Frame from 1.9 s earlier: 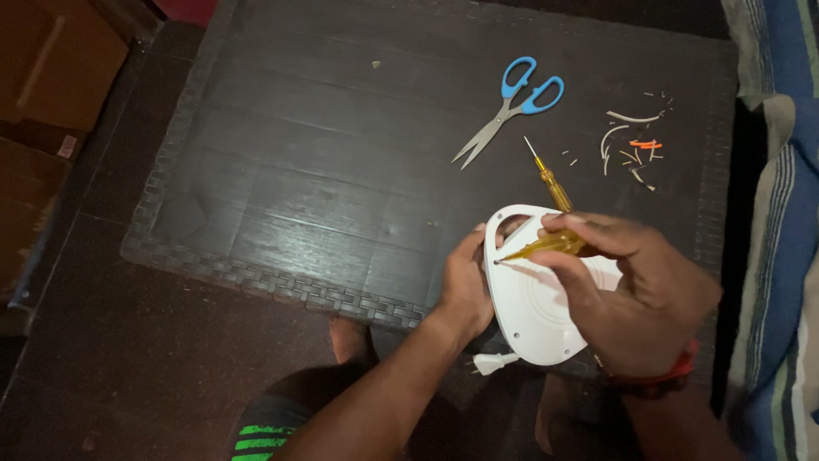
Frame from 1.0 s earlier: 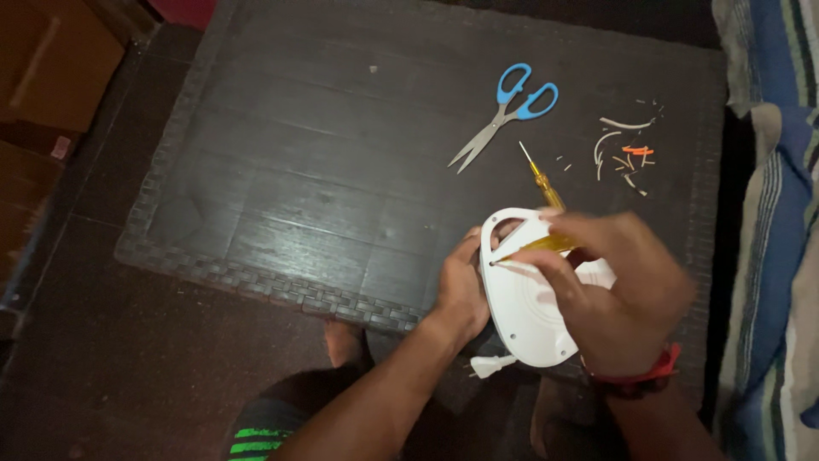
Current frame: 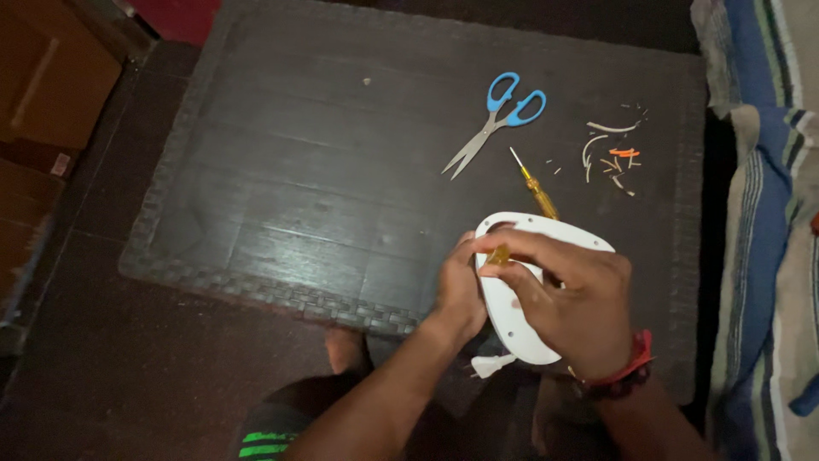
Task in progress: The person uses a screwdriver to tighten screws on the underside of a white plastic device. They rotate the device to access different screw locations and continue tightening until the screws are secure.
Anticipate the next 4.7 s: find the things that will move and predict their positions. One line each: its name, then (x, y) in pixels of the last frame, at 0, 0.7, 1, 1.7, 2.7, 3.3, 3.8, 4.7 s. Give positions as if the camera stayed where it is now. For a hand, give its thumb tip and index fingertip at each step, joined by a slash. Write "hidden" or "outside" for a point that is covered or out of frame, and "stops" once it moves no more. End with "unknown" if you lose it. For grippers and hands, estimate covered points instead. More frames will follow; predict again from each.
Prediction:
large yellow screwdriver: (499, 256) (508, 246) (517, 247) (529, 251) (525, 254) (513, 240) stops
left hand: (477, 238)/(498, 228) (480, 241)/(486, 244) (479, 242)/(497, 234) (476, 242)/(484, 244) (479, 241)/(495, 233) stops
right hand: (486, 264)/(485, 235) (509, 247)/(506, 215) (491, 246)/(533, 235) (517, 247)/(543, 230) (490, 245)/(524, 231) (504, 238)/(509, 207) (481, 252)/(497, 211) (502, 234)/(530, 220)

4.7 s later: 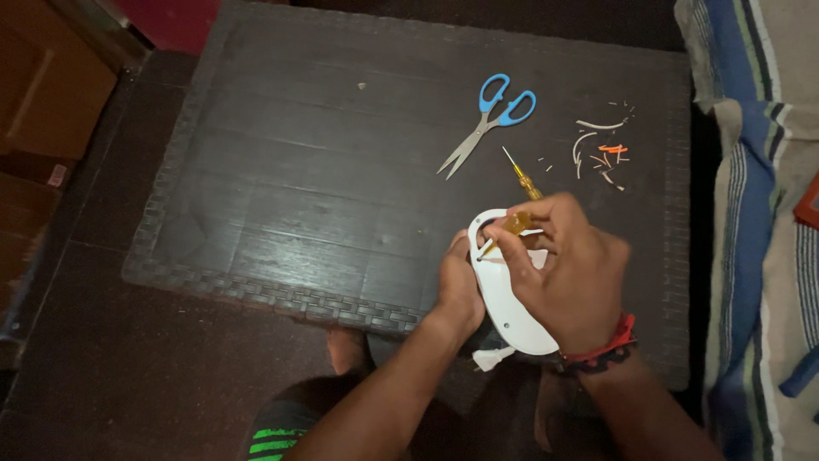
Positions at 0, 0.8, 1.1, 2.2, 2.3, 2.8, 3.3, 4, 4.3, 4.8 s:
white plastic extension cord reel: (525, 282) (536, 279) (525, 271) (523, 272) (524, 273) (523, 273) (536, 298) (528, 294) stops
large yellow screwdriver: (507, 229) (631, 247) (630, 204) (565, 150) (563, 151) (590, 275) (562, 222) (549, 222) (543, 227) (566, 213)
left hand: (468, 236)/(485, 231) (475, 223)/(487, 241) (467, 217)/(469, 222) (461, 209)/(472, 221) (463, 209)/(473, 220) (503, 239)/(480, 219) (510, 240)/(498, 245) (493, 239)/(510, 223) (480, 245)/(514, 224) (497, 237)/(497, 231)
right hand: (491, 226)/(518, 212) (685, 185)/(661, 180) (592, 199)/(592, 191) (559, 165)/(576, 159) (559, 165)/(575, 160) (558, 236)/(554, 256) (524, 227)/(524, 232) (520, 228)/(524, 224) (514, 232)/(519, 227) (537, 210)/(540, 192)

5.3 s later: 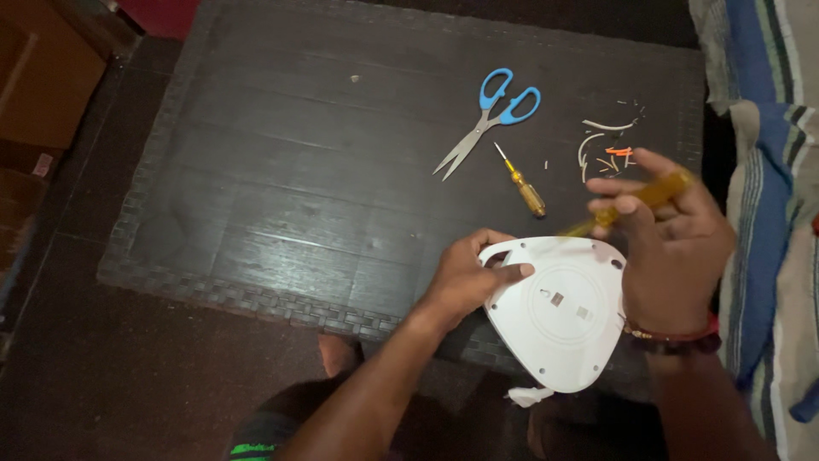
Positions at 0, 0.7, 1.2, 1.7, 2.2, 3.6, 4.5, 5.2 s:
large yellow screwdriver: (624, 209) (596, 223) (552, 228) (542, 226) (540, 224) (549, 219) (550, 227) (556, 215)
right hand: (622, 193)/(636, 158) (586, 210)/(643, 158) (545, 214)/(557, 177) (518, 228)/(556, 198) (532, 221)/(530, 188) (556, 218)/(554, 167) (567, 220)/(558, 161) (526, 227)/(562, 157)

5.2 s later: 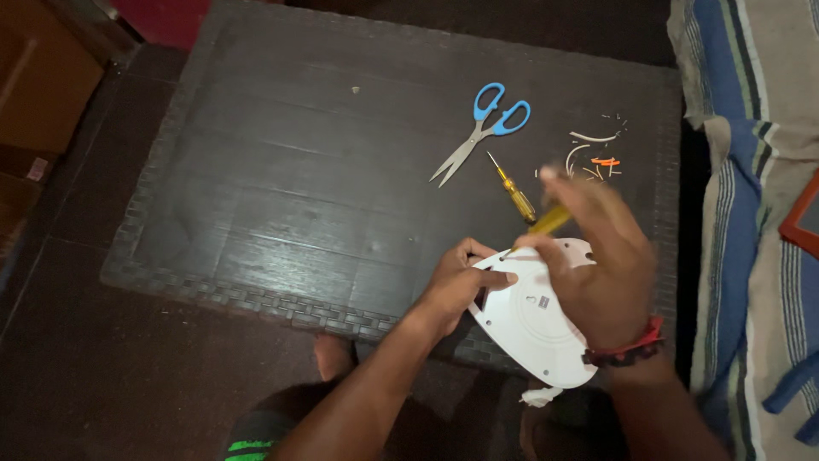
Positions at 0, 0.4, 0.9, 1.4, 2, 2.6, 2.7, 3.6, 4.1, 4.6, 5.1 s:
white plastic extension cord reel: (535, 311) (534, 314) (535, 315) (534, 317) (538, 314) (494, 296) (455, 263) (417, 240) (474, 235) (497, 260) (521, 295)
large yellow screwdriver: (543, 227) (530, 233) (543, 230) (524, 242) (566, 230) (644, 234) (627, 243) (627, 173) (610, 128) (606, 209) (584, 265)
left hand: (512, 278)/(497, 258) (513, 279)/(499, 258) (512, 278)/(498, 258) (512, 278)/(497, 258) (516, 277)/(498, 257) (468, 256)/(463, 234) (414, 231)/(418, 221) (390, 224)/(371, 216) (450, 228)/(439, 206) (480, 251)/(476, 215) (511, 284)/(515, 246)
right hand: (515, 238)/(546, 173) (540, 227)/(522, 193) (527, 228)/(558, 211) (540, 244)/(511, 211) (547, 225)/(576, 218) (709, 216)/(691, 210) (699, 214)/(661, 211) (595, 176)/(601, 171) (592, 141)/(605, 131) (562, 205)/(559, 201) (559, 227)/(554, 222)

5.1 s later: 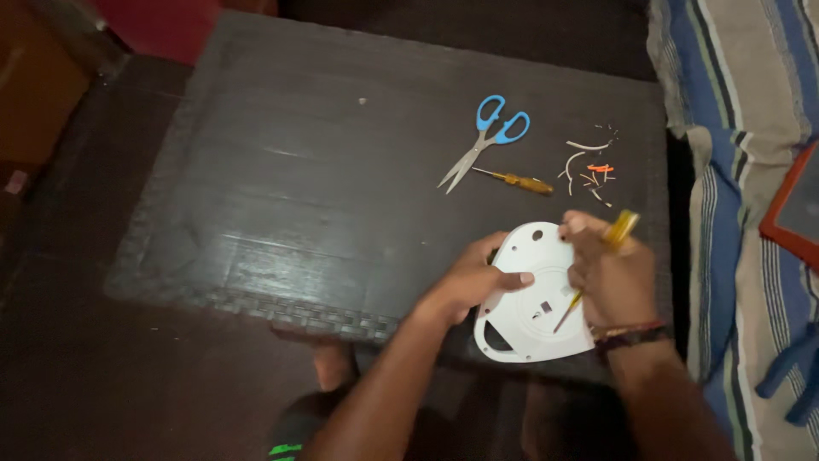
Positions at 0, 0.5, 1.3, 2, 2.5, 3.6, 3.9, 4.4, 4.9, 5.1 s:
white plastic extension cord reel: (537, 293) (538, 268) (540, 259) (538, 265) (521, 274) (527, 266) (534, 270) (538, 279) stops
large yellow screwdriver: (599, 262) (611, 249) (607, 222) (526, 242) (521, 241) (622, 213) (618, 202) (530, 234) (521, 236) (522, 237)
tiny metal screw: hidden (582, 195) hidden hidden hidden (500, 237) (500, 237) (494, 237) stops
left hand: (530, 282)/(529, 246) (509, 275)/(509, 241) (495, 261)/(482, 227) (522, 270)/(519, 230) (517, 271)/(514, 233) (516, 258)/(507, 244) (510, 260)/(501, 248) (460, 230)/(466, 212) (479, 242)/(484, 219) (485, 240)/(485, 217)
right hand: (574, 227)/(568, 222) (594, 205)/(582, 208) (571, 227)/(568, 224) (517, 237)/(499, 228) (510, 241)/(497, 225) (584, 219)/(595, 161) (596, 188)/(628, 154) (506, 235)/(508, 225) (501, 240)/(507, 223) (499, 238)/(507, 225)

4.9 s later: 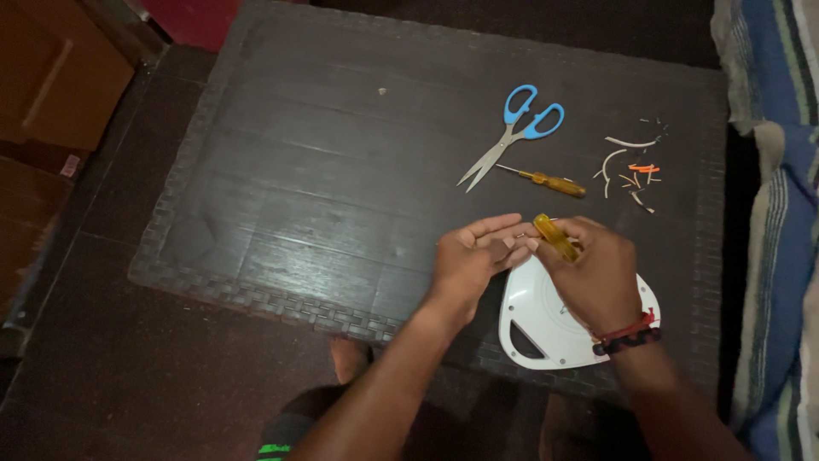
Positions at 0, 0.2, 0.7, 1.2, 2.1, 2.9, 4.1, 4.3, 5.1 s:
white plastic extension cord reel: (572, 301) (572, 301) (572, 301) (572, 301) (607, 301) (595, 291) (619, 286) (645, 298) hidden
large yellow screwdriver: (557, 238) (557, 240) (554, 243) (547, 255) (620, 228) (585, 234) (611, 229) (637, 211) (637, 211)
left hand: (509, 243)/(516, 218) (516, 242)/(518, 216) (525, 252)/(526, 239) (515, 266)/(512, 273) (574, 237)/(573, 229) (551, 235)/(546, 223) (551, 216)/(540, 199) (551, 255)/(507, 226) unknown
right hand: (533, 242)/(541, 223) (532, 241)/(541, 225) (527, 249)/(540, 236) (525, 269)/(532, 257) (582, 238)/(578, 234) (563, 264)/(578, 246) (633, 228)/(628, 210) (682, 225)/(677, 209) unknown

